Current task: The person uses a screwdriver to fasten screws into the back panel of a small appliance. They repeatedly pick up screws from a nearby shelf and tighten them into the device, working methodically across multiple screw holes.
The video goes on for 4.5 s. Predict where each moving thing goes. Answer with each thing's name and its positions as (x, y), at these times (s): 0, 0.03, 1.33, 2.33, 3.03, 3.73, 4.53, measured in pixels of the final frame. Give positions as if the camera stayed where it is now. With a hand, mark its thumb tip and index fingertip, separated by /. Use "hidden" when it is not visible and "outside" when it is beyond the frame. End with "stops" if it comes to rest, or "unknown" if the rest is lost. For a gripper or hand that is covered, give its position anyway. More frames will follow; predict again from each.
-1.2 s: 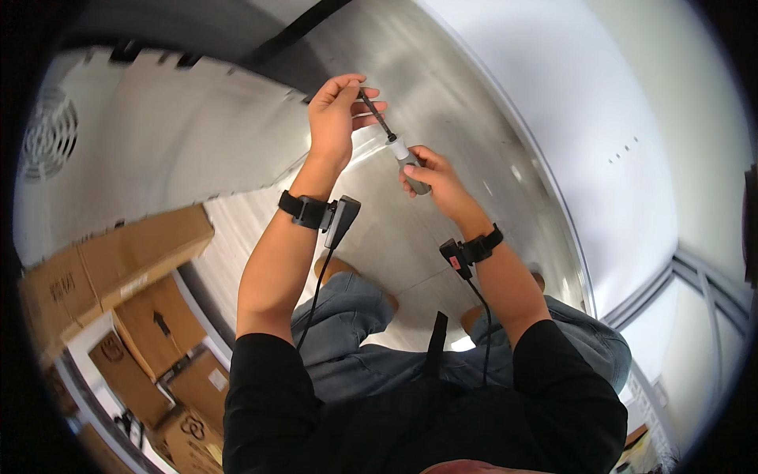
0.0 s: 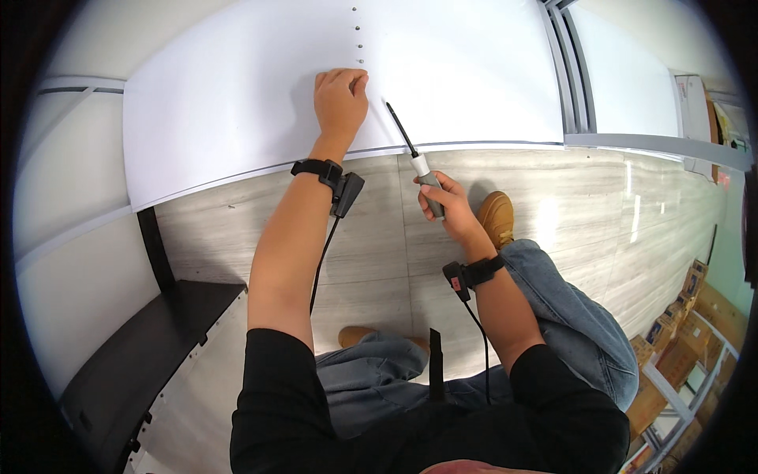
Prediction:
gray-handled screwdriver: (418, 161) (418, 160) (318, 227) (344, 198) (337, 196) (336, 198) (335, 203)
small metal screw: (365, 76) (364, 75) (596, 81) stops
left hand: (363, 78)/(365, 75) (363, 77)/(365, 74) (252, 214)/(259, 198) (283, 169)/(292, 157) (291, 167)/(293, 171) (289, 171)/(289, 168) (289, 173)/(288, 172)
right hand: (423, 185)/(416, 182) (424, 185)/(417, 182) (340, 240)/(343, 233) (368, 209)/(365, 205) (356, 223)/(360, 201) (359, 222)/(359, 211) (359, 236)/(357, 213)

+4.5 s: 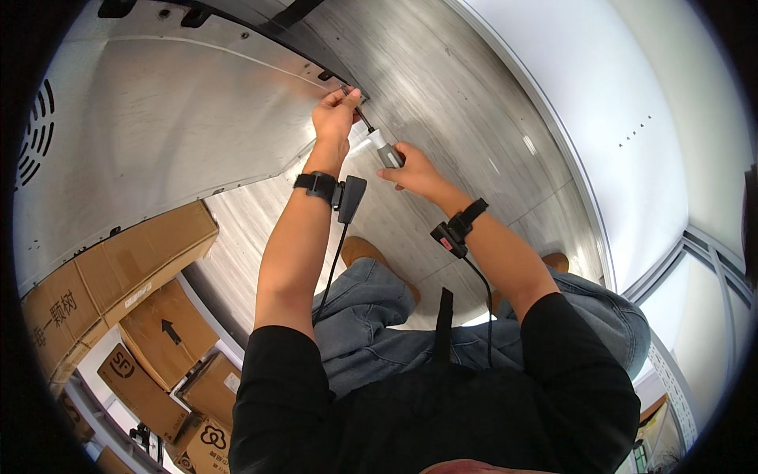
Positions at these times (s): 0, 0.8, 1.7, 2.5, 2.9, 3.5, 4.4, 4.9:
gray-handled screwdriver: (375, 136) (374, 140) (390, 146) (562, 176) (563, 204) (560, 196) (503, 140) (384, 142)
small metal screw: (343, 88) (343, 88) (358, 95) (588, 111) hidden hidden (601, 154) (601, 154)
left hand: (356, 91)/(355, 92) (353, 90)/(355, 92) (353, 94)/(363, 90) (578, 106)/(578, 107) (589, 147)/(590, 147) (584, 144)/(583, 143) (503, 88)/(509, 93) (351, 106)/(356, 104)
right hand: (380, 172)/(387, 156) (379, 172)/(387, 153) (399, 175)/(400, 161) (550, 200)/(553, 190) (548, 223)/(552, 213) (542, 213)/(547, 205) (494, 167)/(497, 157) (401, 155)/(396, 159)

